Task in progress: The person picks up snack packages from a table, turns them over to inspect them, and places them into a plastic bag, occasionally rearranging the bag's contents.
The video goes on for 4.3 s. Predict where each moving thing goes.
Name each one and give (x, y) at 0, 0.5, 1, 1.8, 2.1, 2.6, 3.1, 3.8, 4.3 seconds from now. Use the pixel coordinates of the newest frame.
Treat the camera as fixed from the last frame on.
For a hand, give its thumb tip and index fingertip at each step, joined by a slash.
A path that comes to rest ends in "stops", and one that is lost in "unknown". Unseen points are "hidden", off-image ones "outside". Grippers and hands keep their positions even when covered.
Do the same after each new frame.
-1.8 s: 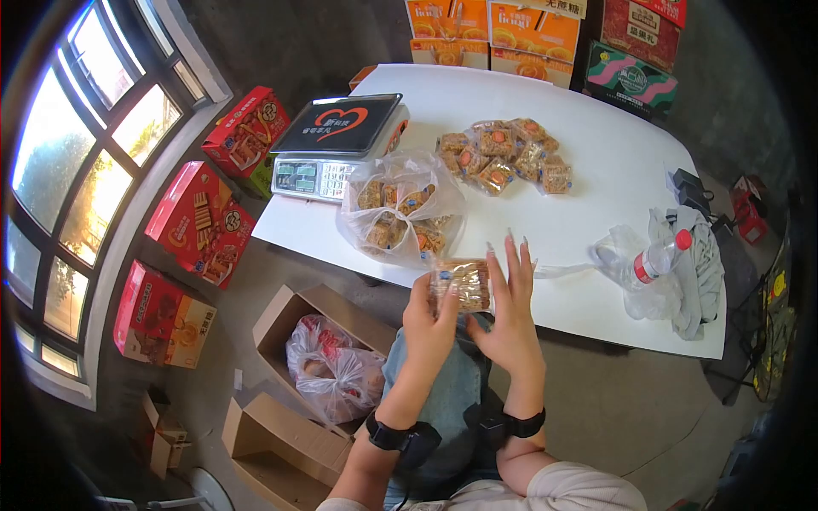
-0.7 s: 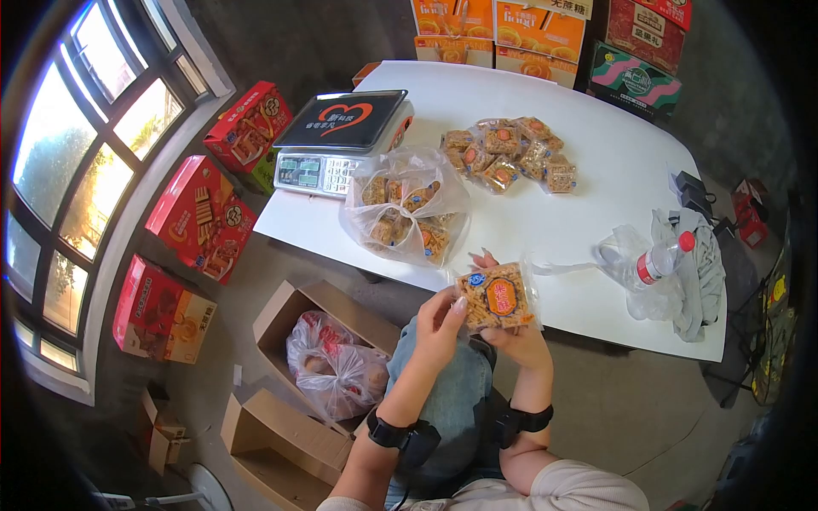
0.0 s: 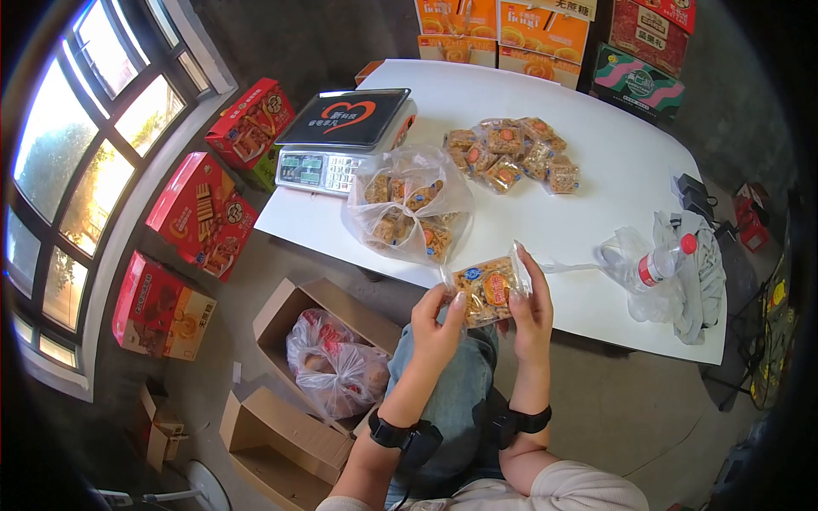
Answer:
clear-wrapped snack pack with orange label: (487, 290) (484, 288) (497, 288) (427, 244) (416, 239) (404, 238) (408, 246) (415, 245) (416, 244)
left hand: (460, 295)/(457, 302) (455, 293)/(452, 297) (455, 289)/(468, 292) (384, 377)/(376, 349) unknown
right hand: (515, 290)/(523, 251) (511, 294)/(517, 257) (541, 283)/(532, 249) (443, 221)/(440, 231) (425, 208)/(426, 218) (412, 220)/(417, 219) (423, 223)/(420, 232) (426, 222)/(423, 235) (430, 227)/(428, 237)

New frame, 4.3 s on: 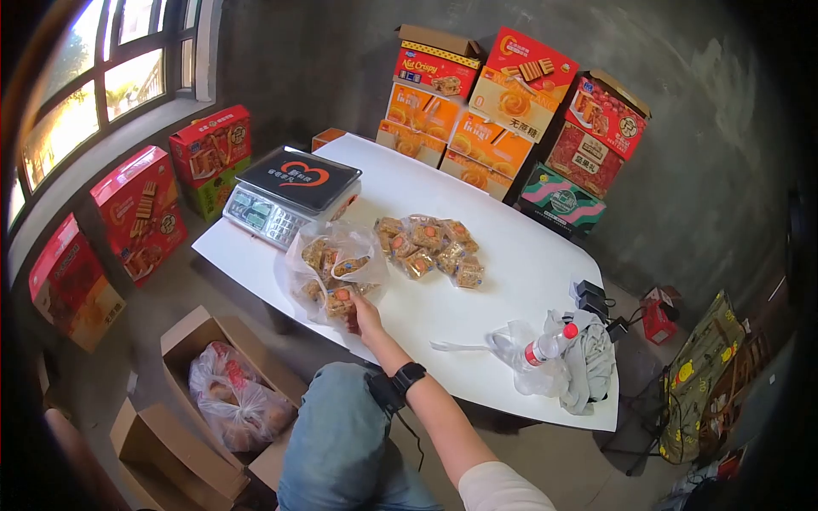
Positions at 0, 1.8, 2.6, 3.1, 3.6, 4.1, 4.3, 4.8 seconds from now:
clear-wrapped snack pack with orange label: (417, 264) (417, 264) (419, 263) (409, 282) (410, 327) (379, 340) (387, 342) (396, 338)
right hand: (352, 293)/(348, 300) (455, 341)/(450, 332) (404, 278)/(429, 255) (402, 296)/(420, 278) (420, 342)/(424, 324) (398, 359)/(405, 333) (416, 351)/(416, 330) (448, 344)/(424, 328)

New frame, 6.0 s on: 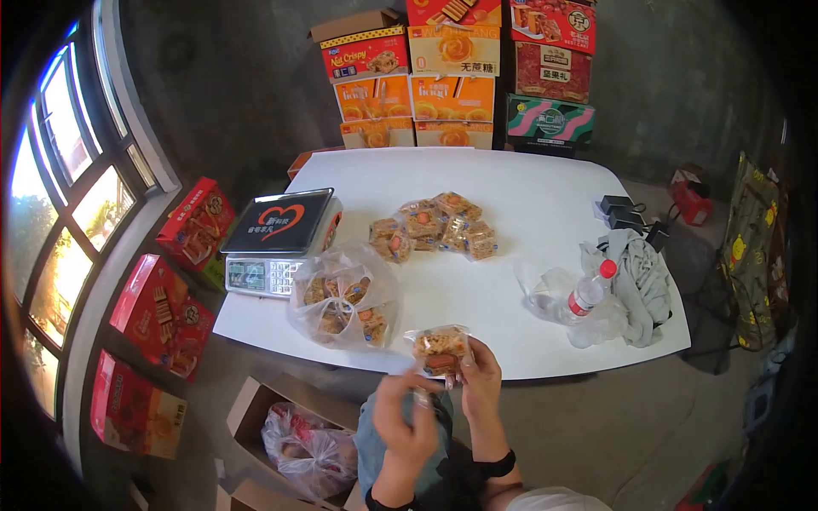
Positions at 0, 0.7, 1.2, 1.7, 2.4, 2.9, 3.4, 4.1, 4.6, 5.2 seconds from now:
clear-wrapped snack pack with orange label: (441, 351) (422, 360) (409, 365) (403, 358) (416, 364) (406, 363) (388, 367) (401, 386) (412, 385) (413, 345)
left hand: (423, 394)/(412, 365) (375, 370)/(399, 360) (365, 368)/(384, 351) (386, 361)/(389, 348) (405, 374)/(393, 350) (361, 366)/(372, 349) (363, 368)/(361, 353) (376, 374)/(380, 382) (387, 374)/(394, 369) (356, 367)/(352, 347)
right hand: (464, 355)/(458, 338) (457, 349)/(436, 342) (449, 350)/(424, 353) (440, 354)/(422, 365) (455, 339)/(413, 350) (433, 357)/(424, 352) (434, 352)/(428, 332) (414, 372)/(413, 373) (420, 369)/(421, 367) (429, 375)/(425, 350)

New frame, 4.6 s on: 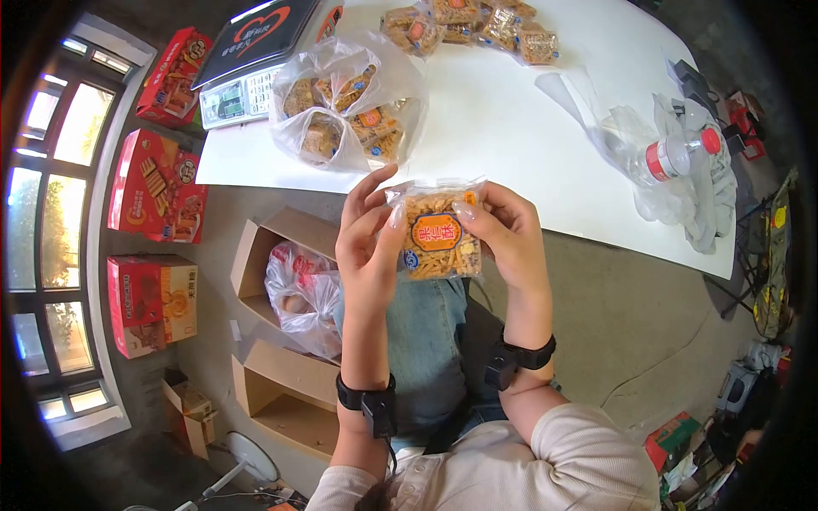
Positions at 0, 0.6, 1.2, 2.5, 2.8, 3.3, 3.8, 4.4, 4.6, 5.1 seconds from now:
clear-wrapped snack pack with orange label: (440, 234) (447, 166) (404, 153) (368, 128) stops
clear-wrapped snack pack with orange label: (538, 46) (538, 46) (538, 46) (533, 42) (534, 45) (514, 69) (464, 205) (458, 227) (436, 211) (457, 218)
left hand: (399, 215)/(412, 207) (349, 203)/(345, 169) (347, 172)/(346, 155) (371, 188)/(349, 165) (420, 194)/(400, 154) (407, 184)/(387, 156) (400, 231)/(392, 190) (402, 211)/(399, 207) (362, 205)/(368, 212) (360, 228)/(374, 217)
right hand: (457, 210)/(457, 205) (475, 227)/(471, 177) (426, 184)/(411, 173) (520, 61)/(549, 21) (521, 60)/(558, 29) (528, 65)/(520, 54) (512, 169)/(458, 168) (468, 193)/(439, 195) (465, 202)/(427, 178) (468, 231)/(477, 148)

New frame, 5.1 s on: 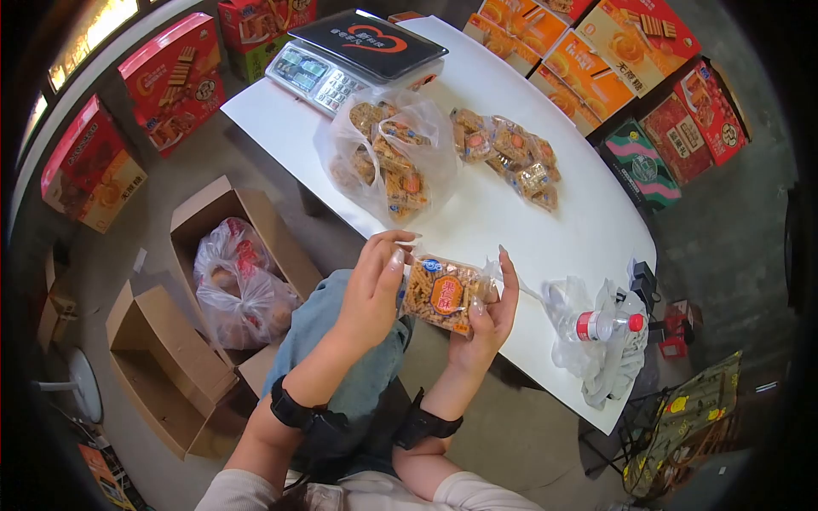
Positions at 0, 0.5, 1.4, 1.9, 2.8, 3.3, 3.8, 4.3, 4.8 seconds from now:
clear-wrapped snack pack with orange label: (446, 294) (443, 296) (442, 297) (451, 284) (457, 278) (455, 281) (427, 260) (456, 268) (443, 272)
left hand: (406, 261)/(407, 259) (427, 290)/(420, 271) (427, 290)/(423, 274) (430, 279)/(429, 264) (435, 267)/(436, 258) (442, 276)/(433, 269) (427, 257)/(417, 248) (430, 262)/(425, 255) (422, 262)/(418, 260)
right hand: (476, 304)/(498, 257) (478, 300)/(478, 262) (471, 302)/(480, 265) (473, 289)/(492, 262) (466, 283)/(495, 260) (482, 279)/(493, 256) (453, 281)/(495, 243) (426, 287)/(483, 247) (472, 284)/(484, 250)

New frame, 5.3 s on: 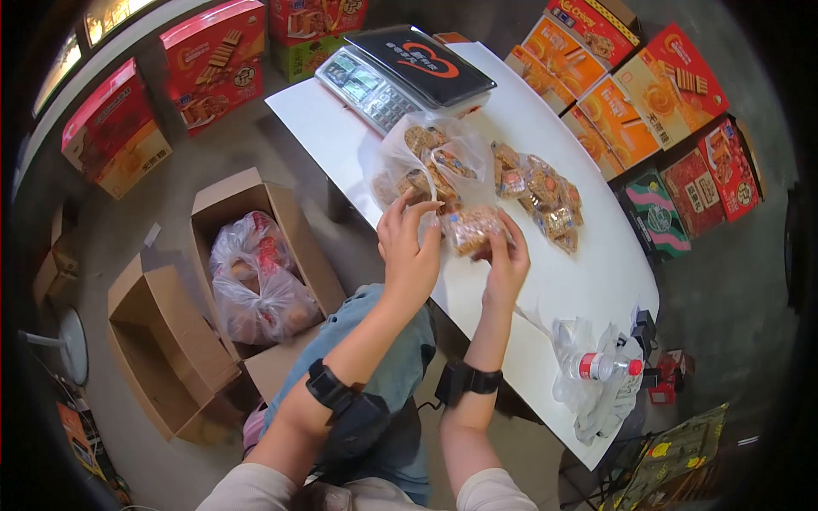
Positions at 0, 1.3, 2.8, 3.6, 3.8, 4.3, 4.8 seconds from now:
clear-wrapped snack pack with orange label: (474, 230) hidden (450, 215) stops
clear-wrapped snack pack with orange label: (513, 184) (516, 182) (488, 294) (492, 299) (500, 298) (500, 299) (508, 288)
left hand: (435, 228)/(434, 207) (438, 207)/(432, 187) (487, 242)/(491, 245) (494, 263)/(487, 253) (498, 272)/(491, 248) (512, 285)/(513, 257) (529, 286)/(534, 260)
right hand: (494, 232)/(501, 214) (519, 182)/(519, 194) (528, 317)/(485, 283) (521, 316)/(520, 291) (521, 315)/(536, 292) (519, 315)/(517, 298) (548, 328)/(516, 291)

